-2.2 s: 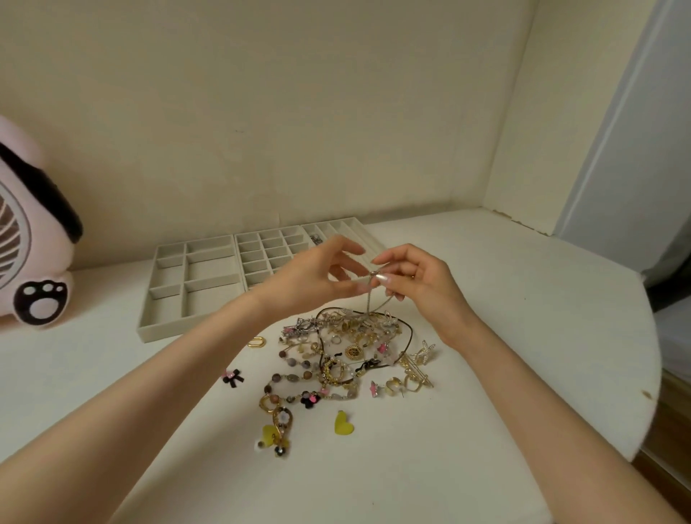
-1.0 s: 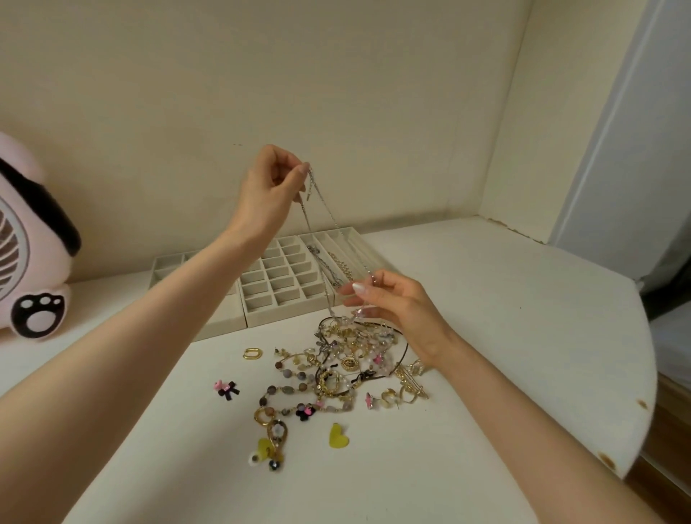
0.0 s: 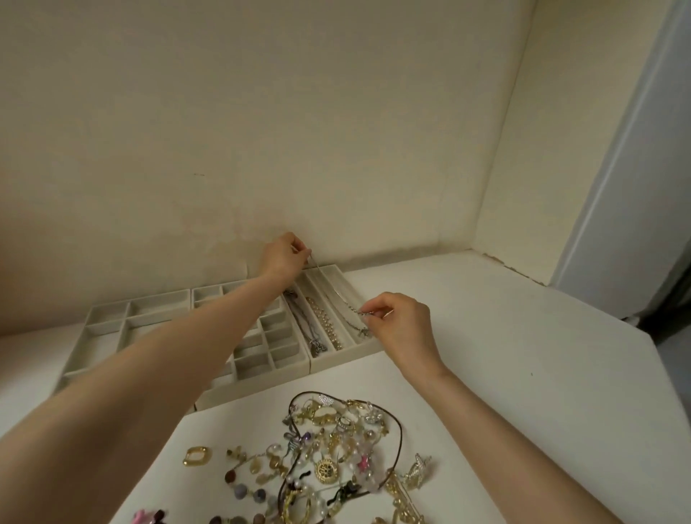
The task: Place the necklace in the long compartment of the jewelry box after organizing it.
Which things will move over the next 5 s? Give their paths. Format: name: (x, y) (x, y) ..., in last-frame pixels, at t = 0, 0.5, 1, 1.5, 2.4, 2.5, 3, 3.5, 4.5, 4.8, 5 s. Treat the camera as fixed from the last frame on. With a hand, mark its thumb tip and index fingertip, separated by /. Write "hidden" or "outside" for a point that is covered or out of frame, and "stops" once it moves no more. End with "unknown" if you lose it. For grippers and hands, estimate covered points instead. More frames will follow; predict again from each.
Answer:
silver chain necklace: (344, 306) (339, 326) stops
brown cord necklace: (343, 443) (343, 443) (343, 443) (342, 441) (340, 438) (339, 437) (337, 440) (326, 433) stops
blue flower earring: hidden hidden hidden hidden (355, 394) (353, 393) (351, 396) (345, 371) (338, 368) (337, 375) (344, 366)
left hand: (308, 249)/(303, 252) (312, 261)/(309, 261) (327, 321)/(327, 317) (329, 394)/(332, 377) (328, 338)/(332, 357) (327, 338)/(332, 357) (345, 365)/(345, 369) (326, 346)/(320, 350) (329, 345)/(332, 350) (327, 340)/(323, 355) (325, 339)/(324, 353)
right hand: (366, 319)/(359, 312) (363, 321)/(356, 320) (357, 373)/(351, 371) (346, 398)/(350, 398) (364, 363)/(361, 347) (364, 359)/(361, 343) (366, 356)/(360, 340) (342, 392)/(339, 359) (346, 376)/(338, 363) (338, 381)/(341, 373) (345, 371)/(348, 368)

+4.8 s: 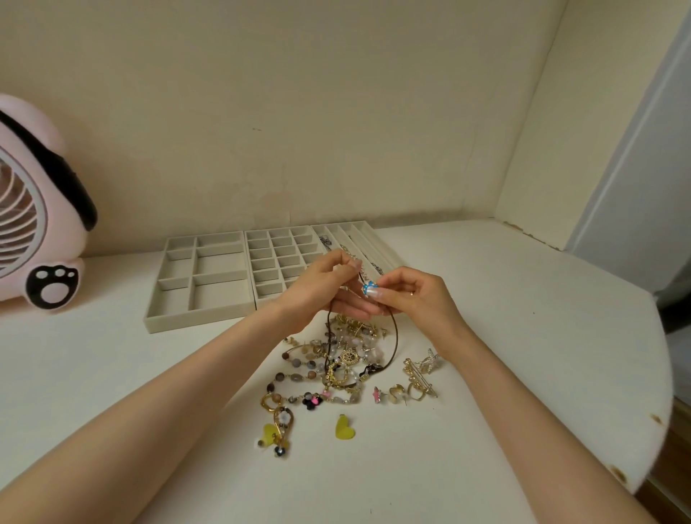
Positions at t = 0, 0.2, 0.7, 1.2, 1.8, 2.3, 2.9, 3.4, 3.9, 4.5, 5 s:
brown cord necklace: (362, 330) (360, 329) (357, 328) (351, 322) (353, 316) (347, 303) (357, 281) (341, 290) (343, 315) (356, 316) (363, 314)
blue flower earring: (369, 288) (375, 283) (370, 287) (370, 289) (385, 313) stops
translucent white bead bracelet: hidden hidden hidden hidden hidden hidden (392, 318) (395, 310) (397, 302) (391, 293) (391, 283)
left hand: (363, 262)/(359, 273) (361, 261)/(360, 273) (366, 262)/(358, 279) (351, 258)/(344, 270) (360, 248)/(359, 256) (336, 222)/(337, 233) (322, 216)/(322, 226) (319, 227)/(309, 246) (354, 307)/(323, 314) (324, 323)/(323, 324) (331, 347)/(314, 341)
right hand: (370, 294)/(372, 289) (376, 287)/(378, 285) (370, 291)/(376, 286) (369, 298)/(374, 290) (387, 293)/(374, 274) (366, 306)/(357, 301) (386, 279)/(377, 274) (379, 330)/(367, 296) (406, 322)/(375, 292) (405, 280)/(390, 276) (404, 272)/(396, 263)

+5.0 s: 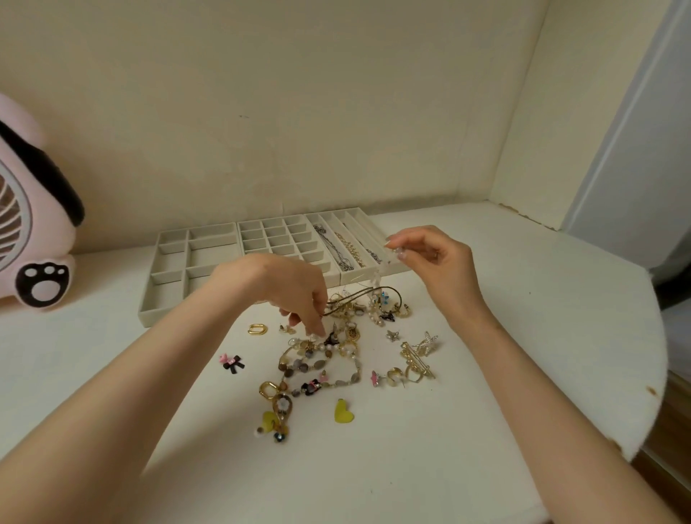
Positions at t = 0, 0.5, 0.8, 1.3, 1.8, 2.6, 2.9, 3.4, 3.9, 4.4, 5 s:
brown cord necklace: (358, 299) (365, 312) (362, 324) (354, 297) (343, 268) (340, 253) (334, 274) (332, 277) (330, 275) (331, 282) (340, 306)
translucent white bead bracelet: (385, 268) (394, 256) (431, 247) (397, 290) hidden hidden hidden hidden hidden hidden hidden
left hand: (328, 334)/(311, 328) (354, 296)/(359, 289) (364, 305)/(339, 323) (352, 256)/(363, 258) (335, 198)/(356, 194) (297, 189)/(313, 182) (306, 217)/(319, 214) (306, 218)/(320, 215) (310, 225)/(324, 225) (296, 257)/(311, 262) (337, 317)/(344, 322)
right hand: (399, 257)/(390, 247) (401, 243)/(399, 233) (438, 221)/(431, 211) (397, 280)/(388, 274) (361, 304)/(363, 302) (381, 292)/(387, 273) (385, 305)/(376, 304) (370, 325)/(366, 309) (367, 292)/(375, 306) (376, 278)/(397, 308) (381, 262)/(387, 293)

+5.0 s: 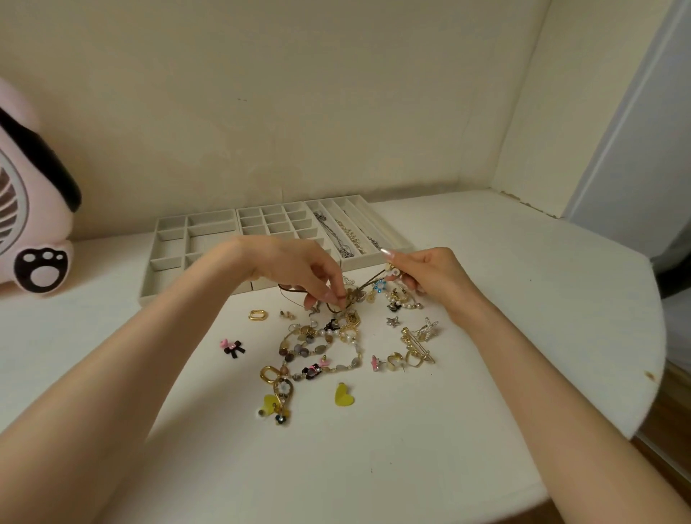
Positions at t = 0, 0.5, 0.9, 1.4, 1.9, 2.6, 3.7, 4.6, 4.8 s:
brown cord necklace: (340, 292) (345, 287) (352, 291) (352, 299) (349, 289) (351, 287) (350, 276) (344, 265) (345, 255)
left hand: (337, 302)/(344, 307) (365, 284)/(357, 280) (380, 276)/(377, 271) (379, 280)/(378, 282) (378, 256)/(373, 269) (379, 269)/(380, 277) (374, 258)/(372, 260) (361, 239)/(362, 244) (362, 227)/(365, 232)
right hand: (381, 248)/(387, 279) (380, 245)/(378, 270) (380, 242)/(389, 266) (378, 246)/(386, 264) (382, 260)/(375, 255) (384, 250)/(388, 261) (391, 248)/(387, 251) (363, 295)/(366, 290) (349, 290)/(352, 272)

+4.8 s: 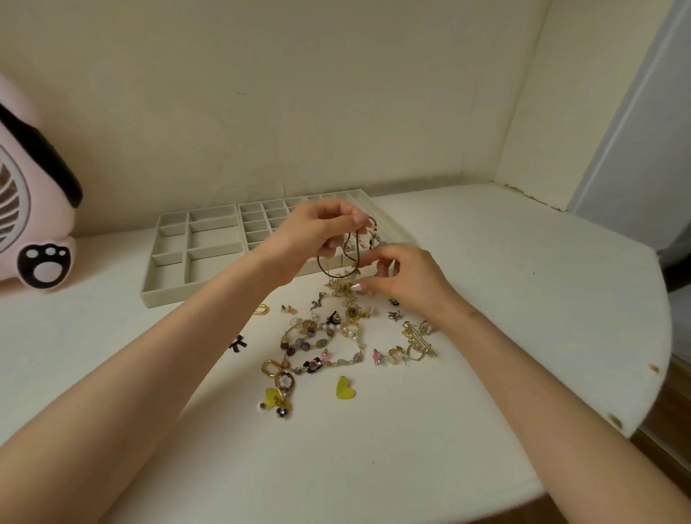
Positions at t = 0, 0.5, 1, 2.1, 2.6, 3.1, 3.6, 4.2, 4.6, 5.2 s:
brown cord necklace: (345, 248) (344, 248) (347, 264) (355, 260) (353, 252) (358, 254) (369, 220) (382, 212) (384, 231) (378, 225)
left hand: (363, 220)/(365, 226) (340, 214)/(340, 224) (374, 258)/(365, 259) (358, 254)/(373, 246) (360, 243)/(378, 232) (340, 219)/(349, 215) (308, 195)/(307, 182) (370, 145)/(368, 150) (383, 166)/(379, 167) (361, 174)/(359, 179)
right hand: (350, 285)/(353, 266) (364, 268)/(378, 265) (380, 270)/(389, 267) (382, 249)/(390, 254) (370, 266)/(384, 249) (406, 232)/(402, 227) (444, 226)/(431, 213) (430, 234)/(422, 219) (409, 246)/(403, 239) (401, 264)/(406, 260)

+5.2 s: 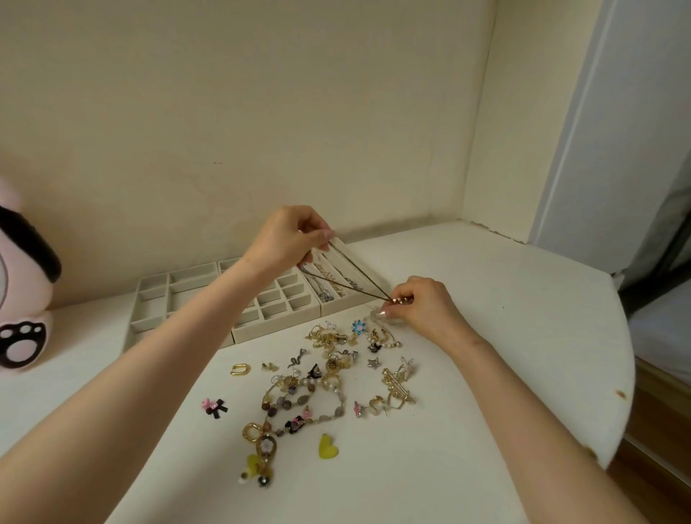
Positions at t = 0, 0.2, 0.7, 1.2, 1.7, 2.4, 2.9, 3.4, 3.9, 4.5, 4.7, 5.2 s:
brown cord necklace: (351, 276) (344, 299) (340, 311) (348, 293) (343, 308) (339, 326) (339, 301) (344, 298) (341, 311) (339, 315) (334, 316) (348, 296)
left hand: (331, 231)/(329, 236) (316, 273)/(316, 276) (317, 294)/(318, 293) (323, 278)/(324, 278) (311, 283)/(313, 283) (319, 297)/(323, 298) (316, 275)/(318, 277) (304, 278)/(308, 277) (319, 277)/(321, 279) (318, 289)/(320, 289) (320, 286)/(322, 288) (334, 284)/(336, 293)
right hand: (377, 310)/(381, 306) (374, 317)/(381, 318) (381, 315)/(383, 315) (387, 294)/(388, 297) (380, 311)/(387, 313) (367, 322)/(378, 331) (378, 300)/(389, 315) (380, 305)/(383, 308) (371, 303)/(378, 317) (370, 319)/(380, 326) (368, 307)/(375, 319) (380, 277)/(386, 298)

